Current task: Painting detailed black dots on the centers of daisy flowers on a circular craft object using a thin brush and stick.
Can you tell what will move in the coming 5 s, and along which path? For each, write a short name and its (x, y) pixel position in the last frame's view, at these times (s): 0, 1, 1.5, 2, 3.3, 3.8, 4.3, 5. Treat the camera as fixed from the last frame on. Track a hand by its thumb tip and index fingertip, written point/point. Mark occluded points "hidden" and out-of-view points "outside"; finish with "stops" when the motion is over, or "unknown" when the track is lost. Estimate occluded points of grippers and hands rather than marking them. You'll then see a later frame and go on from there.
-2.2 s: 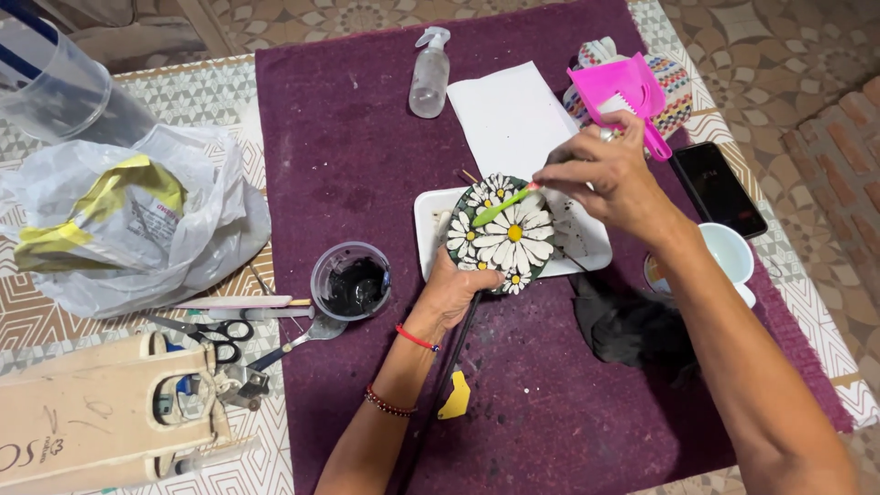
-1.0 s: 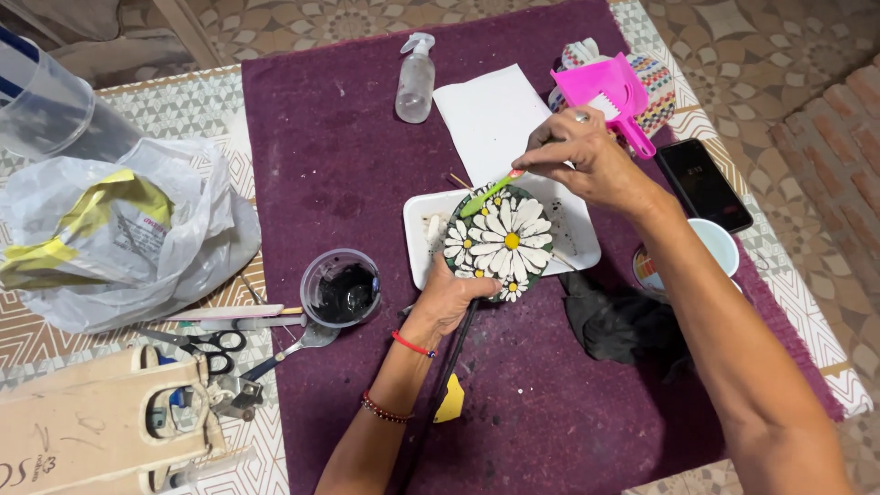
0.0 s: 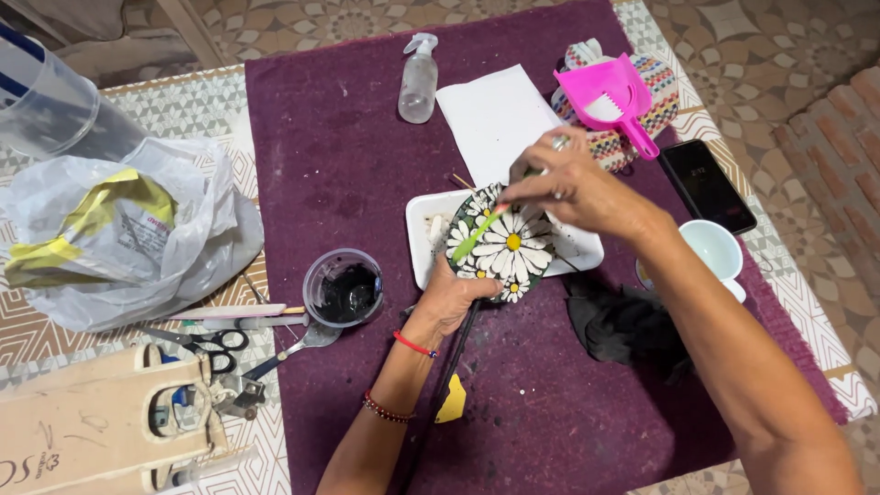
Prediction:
green toothbrush: (499, 210) (488, 216) (503, 204) (534, 165) (522, 182) (548, 169) (550, 166) (564, 166)
right hand: (522, 200)/(500, 202) (502, 213)/(487, 213) (520, 204)/(501, 201) (554, 162)/(539, 159) (537, 183)/(523, 179) (562, 173)/(551, 165) (563, 170)/(554, 160) (581, 170)/(572, 159)

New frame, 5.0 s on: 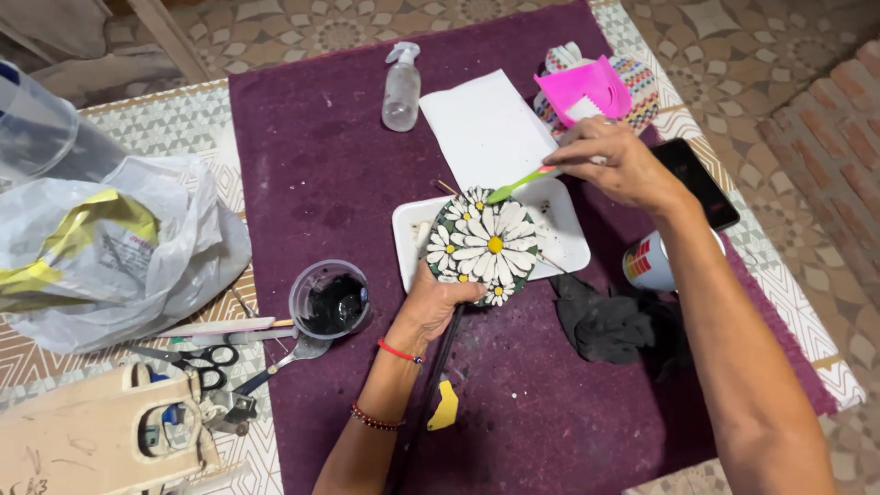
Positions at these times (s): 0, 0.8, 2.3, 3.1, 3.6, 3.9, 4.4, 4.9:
round daisy mosaic on a black stake: (483, 246) (483, 247) (481, 246) (481, 246) (474, 242) (476, 243) (468, 239) (445, 252)
green toothbrush: (545, 169) (522, 178) (531, 158) (508, 174) (527, 181) (532, 182) (559, 166) (555, 221)
left hand: (497, 288)/(485, 239) (495, 289)/(484, 237) (491, 291)/(479, 236) (492, 290)/(479, 235) (484, 288)/(469, 233) (487, 287)/(472, 230) (479, 284)/(465, 229) (458, 296)/(431, 234)
right hand: (561, 173)/(552, 163) (539, 181)/(527, 179) (547, 157)/(536, 157) (521, 178)/(513, 171) (539, 184)/(532, 175) (545, 183)/(539, 174) (569, 174)/(564, 164) (556, 231)/(548, 230)

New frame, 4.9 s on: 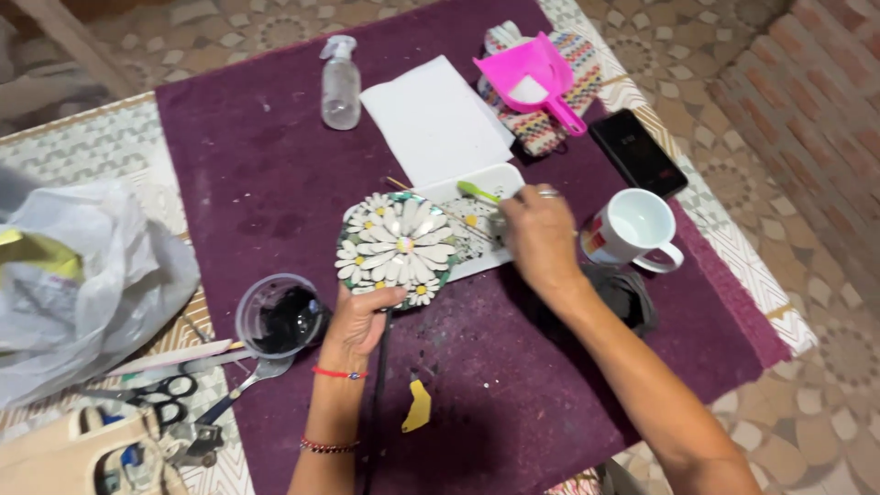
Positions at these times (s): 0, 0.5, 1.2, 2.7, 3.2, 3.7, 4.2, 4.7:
round daisy mosaic on a black stake: (396, 250) (403, 261) (409, 262) stops
thin wooden skewer: (484, 237) (489, 241) (495, 247) (512, 258) (513, 257) (512, 254) (518, 247) (514, 257)
left hand: (413, 294)/(381, 233) (416, 297)/(388, 249) (428, 303)/(408, 261) (431, 303)/(416, 268) stops
right hand: (507, 216)/(499, 215) (507, 210)/(510, 207) (448, 222)/(452, 221) (446, 230)/(454, 236) stops

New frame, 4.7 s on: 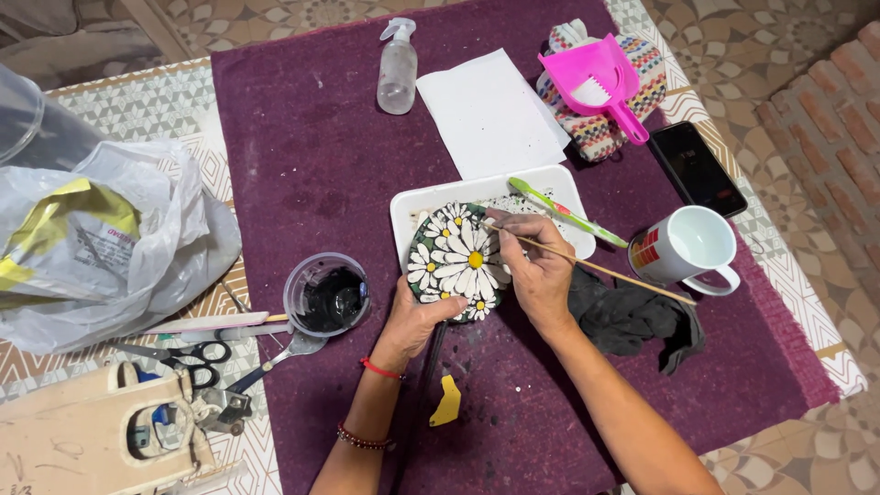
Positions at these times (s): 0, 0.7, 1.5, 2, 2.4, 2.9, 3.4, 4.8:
thin wooden skewer: (593, 265) (587, 276) (585, 280) (584, 276) (586, 277) (576, 226) (560, 146) (573, 158)
left hand: (479, 305)/(464, 261) (477, 304)/(463, 261) (478, 305)/(463, 261) (477, 303)/(462, 261) (479, 304)/(466, 262) (475, 306)/(463, 269) (475, 304)/(458, 279) (474, 306)/(460, 266)
right hand: (500, 229)/(507, 234) (500, 230)/(506, 236) (502, 230)/(506, 236) (497, 231)/(503, 235) (504, 230)/(508, 235) (524, 217)/(524, 212) (490, 200)/(494, 183) (508, 183)/(516, 176)

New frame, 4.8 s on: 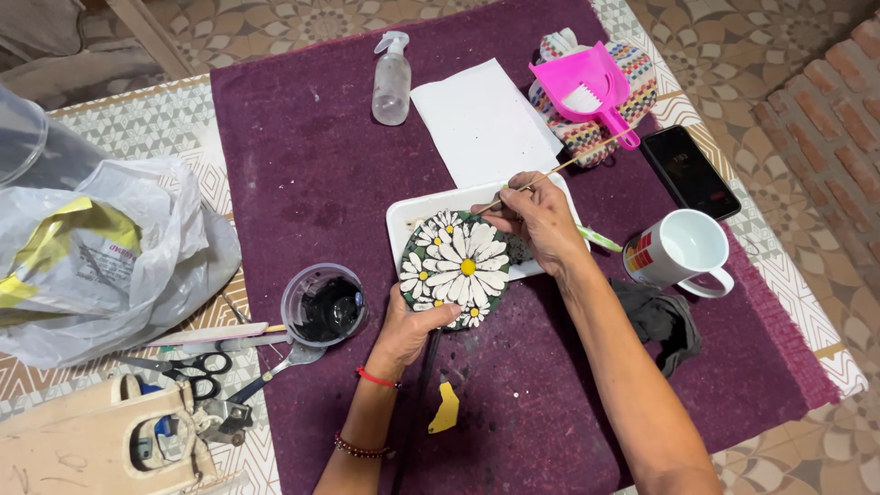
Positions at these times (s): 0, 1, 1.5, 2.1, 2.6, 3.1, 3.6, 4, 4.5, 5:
round daisy mosaic on a black stake: (455, 268) (454, 267) (454, 269) (455, 264) (495, 165) (535, 165) (489, 168) (470, 161) (478, 194) (480, 204)
thin wooden skewer: (564, 165) (561, 164) (560, 165) (546, 190) (535, 245) stops
left hand: (469, 313)/(456, 273) (471, 314)/(457, 274) (471, 315)/(458, 279) (462, 306)/(445, 252) (502, 225)/(465, 158) (484, 228)/(519, 166) (468, 211)/(481, 160) (490, 275)/(465, 198) (475, 304)/(472, 274) (544, 166)/(484, 55)
right hand: (501, 191)/(509, 183) (501, 189)/(509, 181) (496, 191)/(505, 184) (526, 226)/(536, 185) (431, 414)/(421, 378) (335, 445)/(317, 439) (344, 456)/(340, 442) (371, 473)/(375, 468) (429, 426)/(428, 459) (429, 430)/(423, 462)

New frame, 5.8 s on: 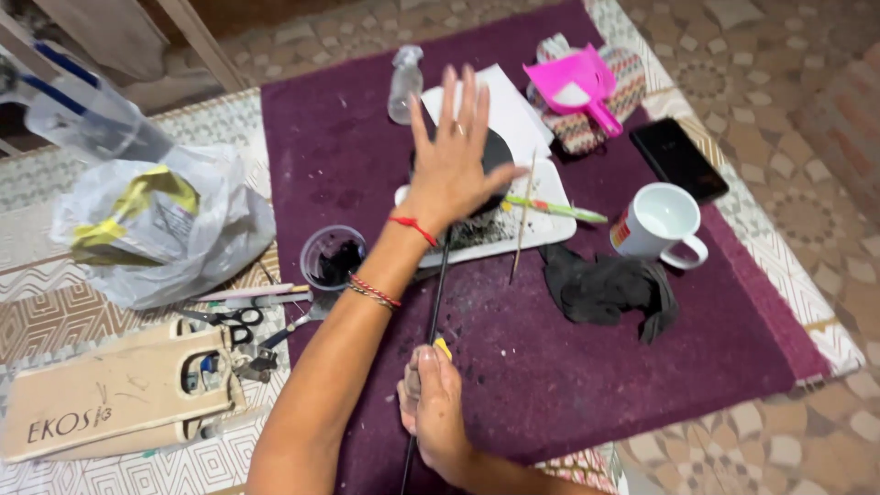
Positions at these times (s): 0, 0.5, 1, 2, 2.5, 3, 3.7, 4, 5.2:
round daisy mosaic on a black stake: (470, 168) (470, 167) (456, 166) (454, 171) (456, 164) (459, 142) (461, 161) (473, 194) (479, 288)
left hand: (531, 171)/(484, 83) (526, 153)/(477, 71) (526, 144)/(467, 51) (523, 166)/(453, 61) (508, 157)/(460, 76) (505, 171)/(444, 104) (433, 244)/(436, 244) (437, 260)/(444, 263) (425, 323)/(431, 310)
right hand: (423, 349)/(419, 375) (422, 349)/(413, 372) (418, 347)/(409, 371) (415, 349)/(407, 374) (414, 353)/(406, 378) (418, 345)/(407, 360) (352, 393)/(365, 351) (340, 397)/(365, 390) (451, 398)/(424, 390)

